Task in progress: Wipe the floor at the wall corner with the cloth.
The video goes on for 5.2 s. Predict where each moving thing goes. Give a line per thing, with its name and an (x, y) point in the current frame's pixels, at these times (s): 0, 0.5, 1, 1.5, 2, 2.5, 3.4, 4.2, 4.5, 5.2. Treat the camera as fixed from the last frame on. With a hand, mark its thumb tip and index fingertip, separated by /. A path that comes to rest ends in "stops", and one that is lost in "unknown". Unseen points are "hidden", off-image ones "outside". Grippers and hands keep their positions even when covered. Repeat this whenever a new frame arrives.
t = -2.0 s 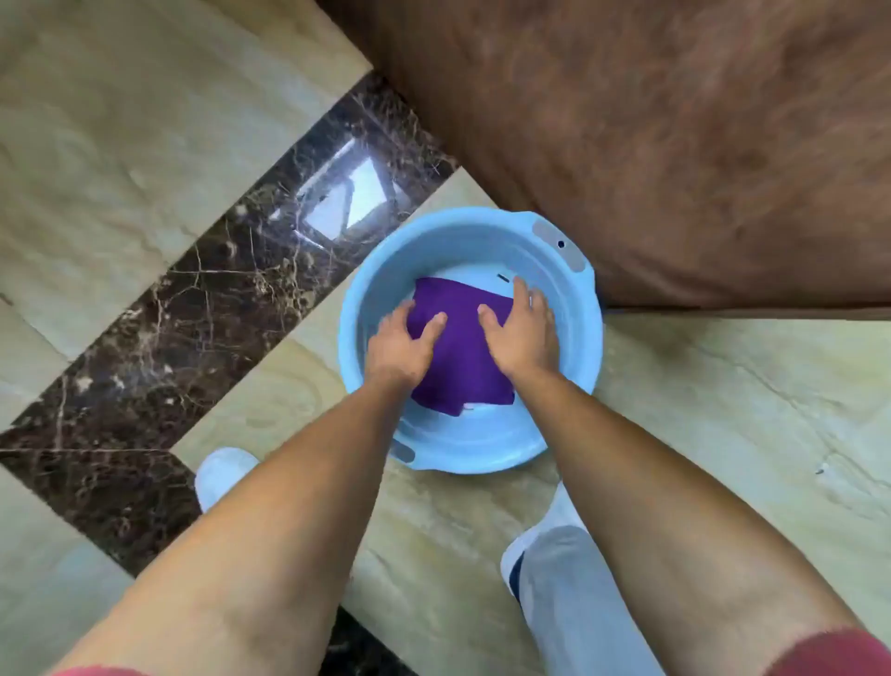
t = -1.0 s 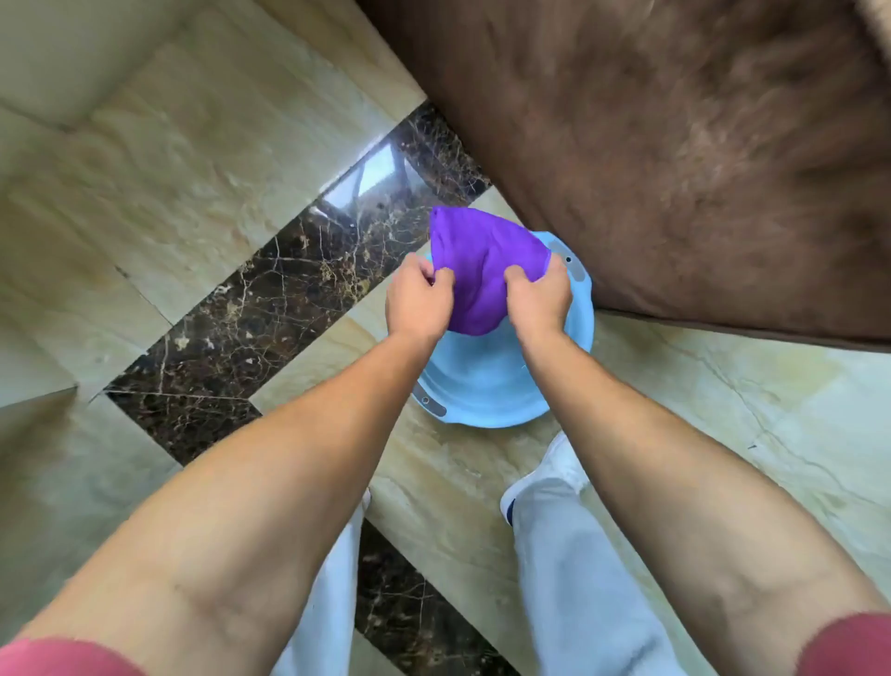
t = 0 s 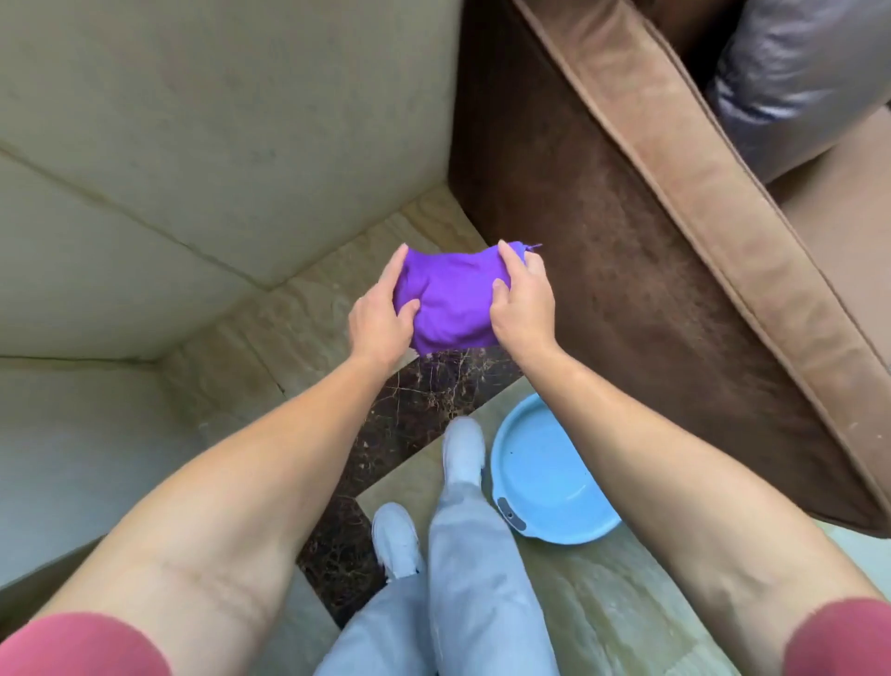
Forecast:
purple cloth: (455, 298) (430, 237) (418, 238) (416, 233) (422, 223) (426, 220) (390, 240) (378, 248) (423, 225) (338, 280)
left hand: (414, 300)/(401, 242) (404, 255)/(389, 216) (404, 250)/(391, 219) (402, 244)/(386, 226) (385, 265)/(365, 247) (383, 291)/(353, 255) (371, 308)/(338, 274) (358, 313)/(312, 287) (349, 311)/(294, 297) (315, 344)/(274, 325)
right hand: (500, 282)/(503, 246) (464, 224)/(464, 196) (447, 231)/(439, 200) (428, 220)/(437, 196) (413, 233)/(418, 205) (400, 222)/(423, 201) (362, 243)/(390, 219) (350, 256)/(374, 229) (401, 234)/(422, 206) (319, 296)/(327, 265)

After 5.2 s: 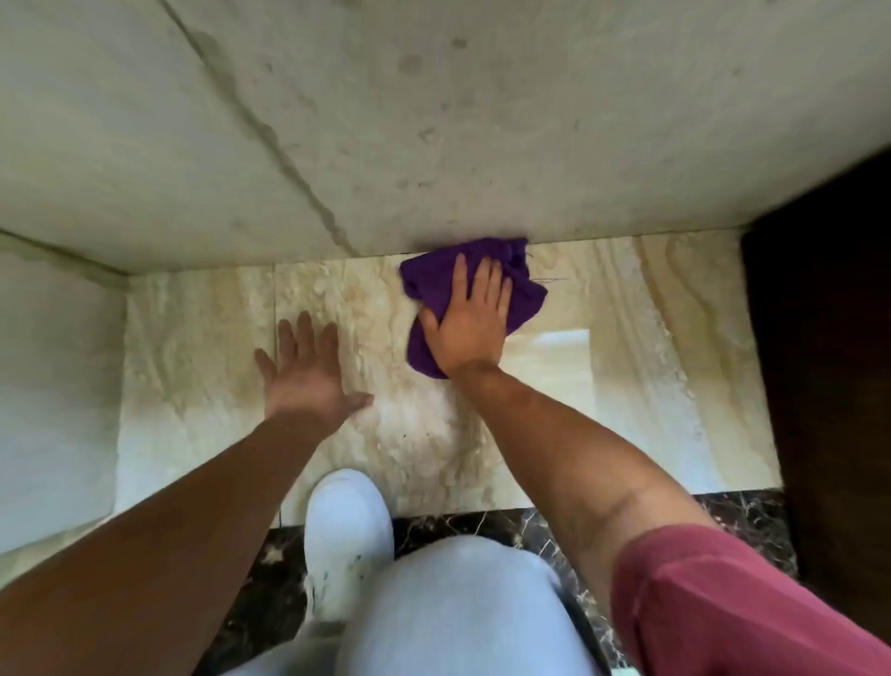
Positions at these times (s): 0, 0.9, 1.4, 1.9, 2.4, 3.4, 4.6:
purple cloth: (469, 298) (474, 282) (458, 286) (353, 297) (416, 285) (170, 314) (165, 330)
left hand: (374, 387)/(327, 317) (341, 402)/(281, 324) (320, 415)/(273, 331) (295, 442)/(243, 357) (288, 443)/(230, 362) (236, 510)/(180, 430) (221, 590)/(164, 488)
right hand: (425, 307)/(466, 264) (427, 253)/(501, 253) (406, 269)/(490, 250) (308, 298)/(366, 263) (363, 268)/(441, 256) (151, 337)/(141, 286) (125, 365)/(136, 294)

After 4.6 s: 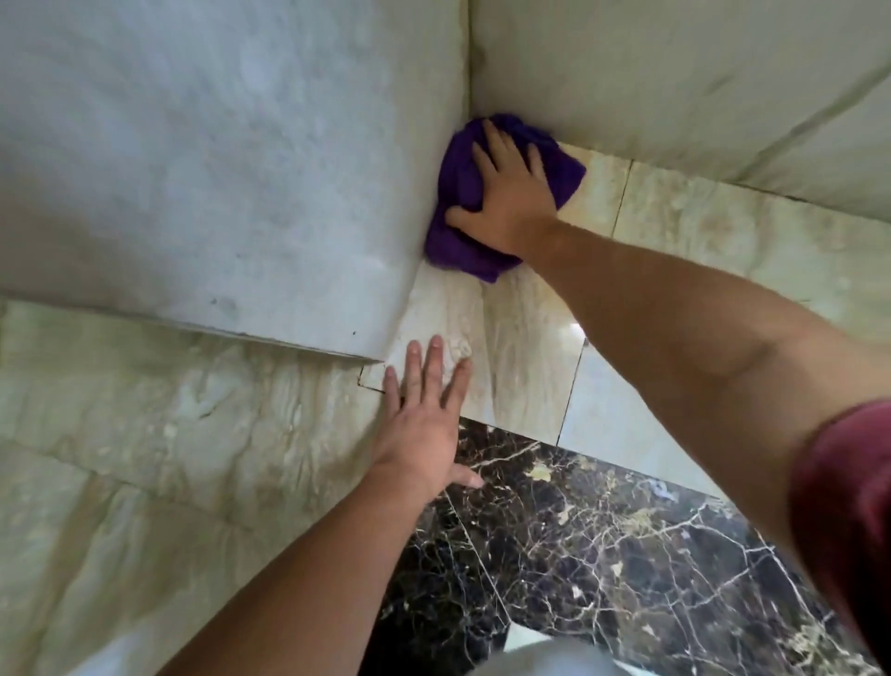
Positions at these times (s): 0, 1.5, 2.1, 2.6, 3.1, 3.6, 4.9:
purple cloth: (494, 192) (473, 255) (428, 385) (445, 353) (431, 366) (353, 409) (222, 351)
left hand: (483, 480)/(462, 354) (389, 501)/(324, 404) (326, 518)/(287, 393) (260, 540)/(262, 425) (270, 504)/(247, 382) (232, 495)/(243, 385) (182, 488)/(153, 378)
right hand: (448, 213)/(477, 144) (428, 253)/(458, 208) (392, 343)/(437, 270) (371, 386)/(430, 327) (347, 373)/(431, 334) (338, 412)/(413, 338) (204, 386)/(192, 343)

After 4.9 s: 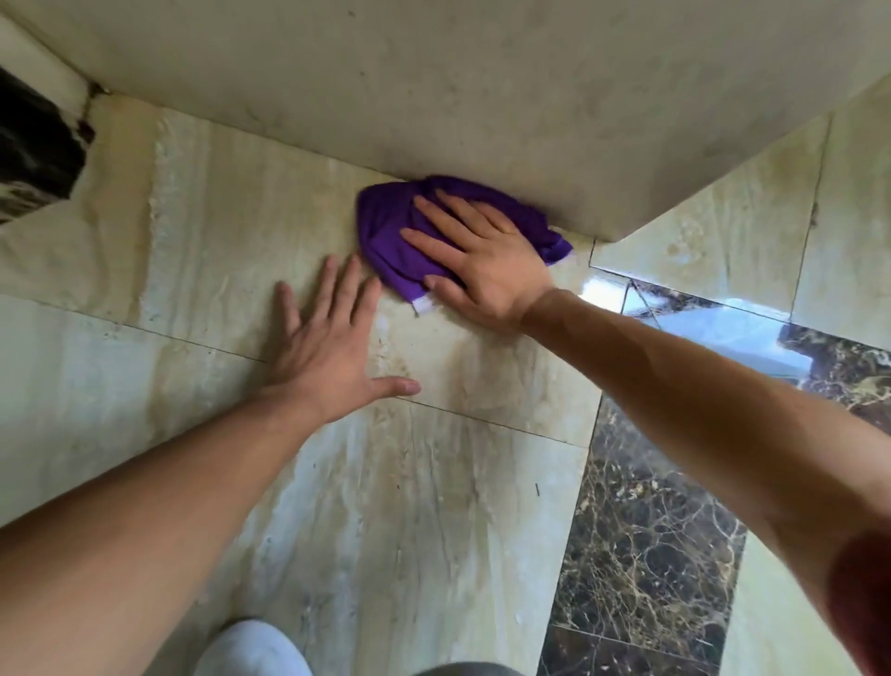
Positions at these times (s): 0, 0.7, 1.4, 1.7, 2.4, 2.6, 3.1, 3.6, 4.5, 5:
purple cloth: (452, 234) (451, 238) (360, 221) (372, 220) (169, 164) (170, 158) (157, 185) (113, 238) (74, 239) (145, 202)
left hand: (427, 380)/(363, 268) (350, 378)/(269, 276) (326, 387)/(268, 280) (308, 381)/(223, 289) (271, 396)/(191, 303) (247, 402)/(154, 311) (201, 415)/(122, 330) (162, 436)/(75, 349) stops
right hand: (430, 274)/(413, 226) (426, 282)/(411, 235) (336, 257)/(323, 208) (348, 255)/(339, 210) (149, 198)/(134, 146) (145, 192)/(130, 135) (134, 228)/(103, 170) (99, 287)/(56, 241) (78, 273)/(37, 254) (115, 166)/(92, 154)

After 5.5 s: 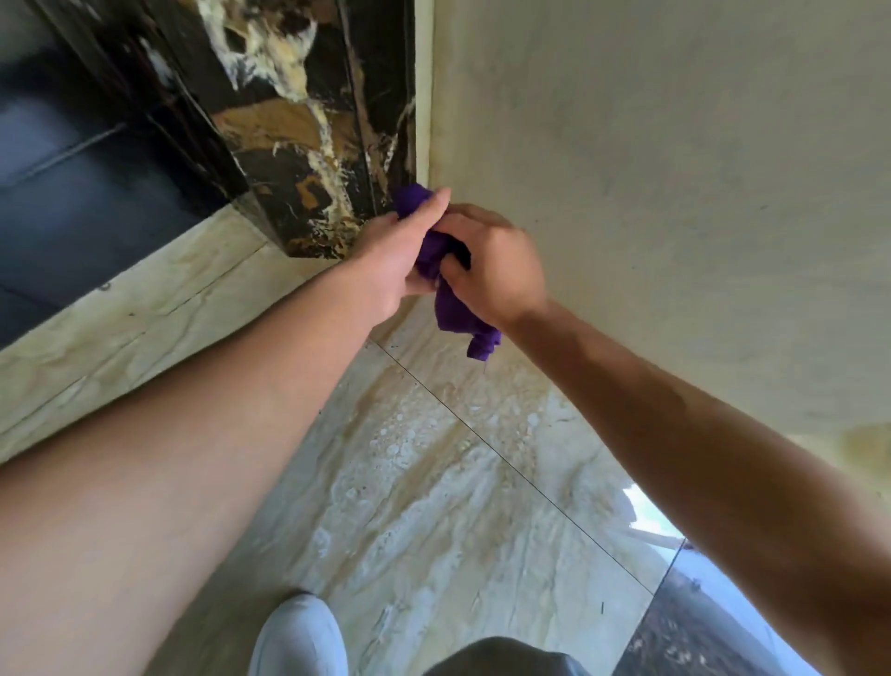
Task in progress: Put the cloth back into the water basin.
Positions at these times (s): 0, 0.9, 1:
purple cloth: (448, 276) (760, 284) outside
left hand: (451, 186)/(446, 222) (836, 217)/(744, 187) outside/(863, 201)
right hand: (452, 264)/(429, 217) (833, 300)/(845, 256) outside

